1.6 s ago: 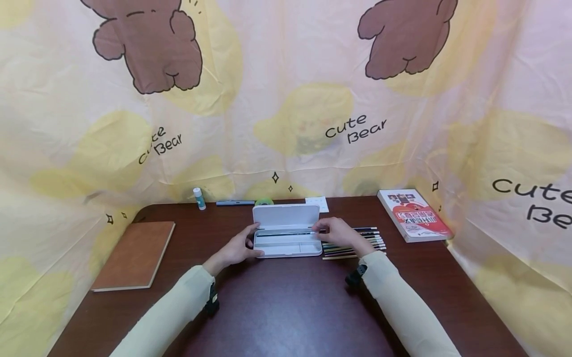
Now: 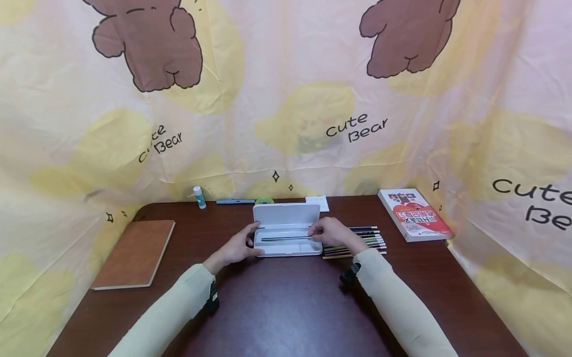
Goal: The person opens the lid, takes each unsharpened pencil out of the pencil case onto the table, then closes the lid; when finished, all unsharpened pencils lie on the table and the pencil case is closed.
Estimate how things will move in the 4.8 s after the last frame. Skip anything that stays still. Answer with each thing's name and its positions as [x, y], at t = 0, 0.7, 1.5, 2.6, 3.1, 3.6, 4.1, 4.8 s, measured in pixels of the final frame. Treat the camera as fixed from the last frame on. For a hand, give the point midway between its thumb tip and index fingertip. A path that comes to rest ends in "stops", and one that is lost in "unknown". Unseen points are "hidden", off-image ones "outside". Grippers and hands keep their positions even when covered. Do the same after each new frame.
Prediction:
dark green unsharpened pencil: [290, 238] [314, 233] [346, 249] [354, 259] stops
right hand: [316, 239] [343, 233] [375, 248] [377, 251] [356, 231] [335, 221] [325, 221] [327, 218]

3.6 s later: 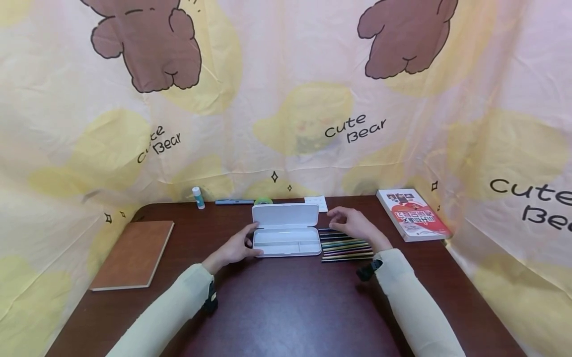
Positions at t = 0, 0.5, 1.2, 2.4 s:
right hand: [333, 221] [323, 221] [325, 218] [319, 239]

